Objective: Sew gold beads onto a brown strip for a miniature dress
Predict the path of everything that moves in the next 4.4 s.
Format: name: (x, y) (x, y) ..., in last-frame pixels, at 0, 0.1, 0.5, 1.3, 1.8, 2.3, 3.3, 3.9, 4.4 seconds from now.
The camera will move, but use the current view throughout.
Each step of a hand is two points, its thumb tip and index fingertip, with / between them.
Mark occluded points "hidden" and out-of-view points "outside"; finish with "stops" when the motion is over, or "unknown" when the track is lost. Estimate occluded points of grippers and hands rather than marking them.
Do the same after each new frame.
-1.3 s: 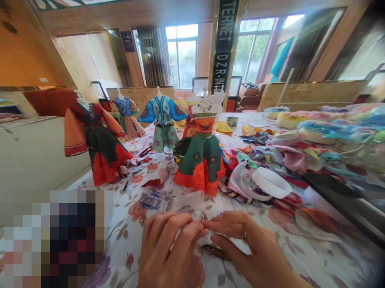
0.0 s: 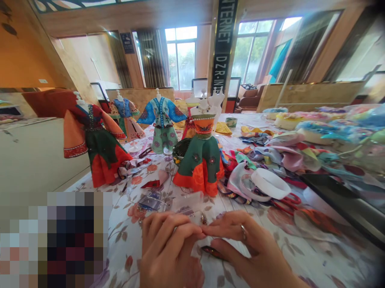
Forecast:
left hand: (192, 223)/(198, 236) (192, 225)/(200, 237) (189, 227)/(196, 237) (187, 223)/(198, 230) (188, 218)/(196, 231) (191, 224)/(198, 238) (207, 242)/(206, 250) (209, 250)/(213, 259) (210, 251)/(216, 263)
right hand: (212, 240)/(214, 231) (212, 242)/(216, 232) (215, 239)/(209, 231) (214, 235)/(215, 225) (215, 227)/(216, 218) (220, 228)/(208, 214) (219, 240)/(219, 242) (223, 242)/(223, 250) (225, 240)/(219, 252)

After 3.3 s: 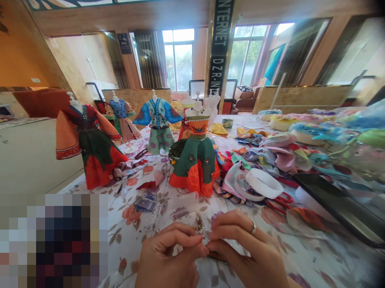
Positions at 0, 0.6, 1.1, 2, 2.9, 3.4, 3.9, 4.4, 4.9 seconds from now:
brown fabric strip: (218, 257) (218, 257) (218, 257) (218, 257) (218, 257) (218, 257) (223, 252) (226, 254) (226, 257)
left hand: (201, 242)/(200, 250) (203, 251)/(206, 259) (203, 251)/(209, 263) (205, 255)/(213, 263) (212, 250)/(211, 255) (223, 271)/(221, 263) unknown
right hand: (211, 239)/(212, 241) (215, 242)/(215, 250) (218, 240)/(211, 252) (227, 247)/(217, 256) (219, 236)/(215, 249) (214, 235)/(215, 239) (212, 241)/(214, 249) stops

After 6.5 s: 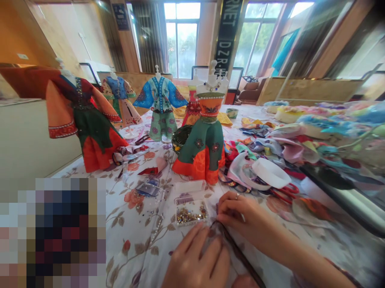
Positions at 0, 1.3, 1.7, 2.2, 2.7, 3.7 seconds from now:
brown fabric strip: (238, 252) (225, 236) (223, 234) (224, 240) (222, 240) (216, 237)
left hand: (230, 261)/(228, 249) (214, 226)/(194, 232) (214, 223)/(194, 231) (217, 227)/(203, 232) (215, 222)/(200, 226) (212, 222)/(192, 221)
right hand: (219, 215)/(222, 224) (219, 224)/(210, 230) (222, 214)/(218, 222) (220, 214)/(221, 222) (218, 216)/(218, 226) (219, 218)/(208, 222)

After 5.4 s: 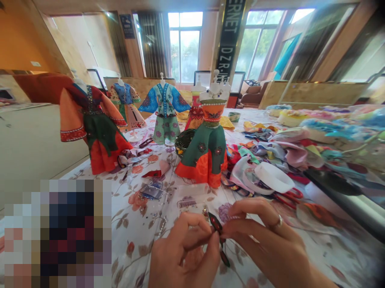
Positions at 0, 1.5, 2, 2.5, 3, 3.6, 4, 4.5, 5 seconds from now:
right hand: (236, 230)/(221, 240) (230, 217)/(227, 236) (223, 219)/(226, 229) (218, 230)/(220, 241) (216, 230)/(220, 233) (217, 229)/(225, 233) (216, 227)/(222, 233) (215, 236)/(220, 232) (217, 216)/(218, 231)

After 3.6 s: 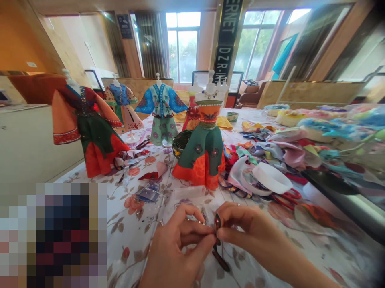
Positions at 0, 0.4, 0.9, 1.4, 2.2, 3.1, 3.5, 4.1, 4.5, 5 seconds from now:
brown fabric strip: (217, 241) (216, 239) (213, 241) (215, 240) (213, 237) (225, 245) (226, 244) (236, 256) (224, 260) (222, 254)
clear plastic box of gold beads: (189, 205) (189, 205) (189, 205) (189, 205) (189, 205) (189, 205) (189, 205) (189, 205) (190, 213) (197, 210)
left hand: (217, 234)/(204, 227) (214, 225)/(207, 233) (210, 225)/(201, 225) (210, 221)/(193, 218) (208, 221)/(187, 219) (206, 223)/(188, 221) (204, 220)/(186, 219) (186, 241)/(184, 236) (173, 220)/(177, 219) (187, 228)/(192, 226)
right hand: (213, 234)/(222, 238) (212, 232)/(219, 237) (212, 240)/(216, 236) (213, 219)/(215, 236) (211, 222)/(215, 241) (214, 223)/(222, 242) (213, 237)/(221, 245) (224, 251)/(229, 263) (221, 251)/(213, 253) (223, 244)/(224, 252)

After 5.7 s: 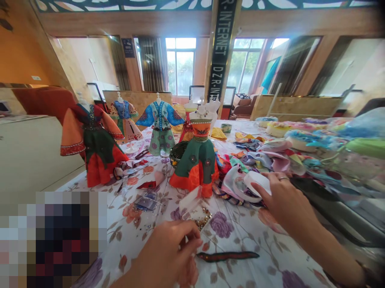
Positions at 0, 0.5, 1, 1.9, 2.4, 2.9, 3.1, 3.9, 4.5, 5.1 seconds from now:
white tape ring: (259, 183) (248, 168) (243, 182) (249, 184) (244, 184) (237, 183) (234, 184) stops
left hand: (201, 240)/(202, 251) (226, 263)/(225, 254) (269, 222)/(233, 180) (227, 182)/(230, 178) (237, 187)/(236, 187) (239, 195)/(238, 197) (240, 198)/(242, 199) (240, 199)/(242, 202) (241, 201)/(245, 203) (241, 202)/(248, 203)
right hand: (255, 181)/(261, 177) (251, 176)/(248, 172) (235, 195)/(238, 189) (250, 187)/(241, 170) (252, 182)/(240, 169) (249, 188)/(246, 179) (249, 187)/(245, 184) (250, 185)/(246, 186) (250, 185)/(248, 184) (251, 185)/(254, 186)

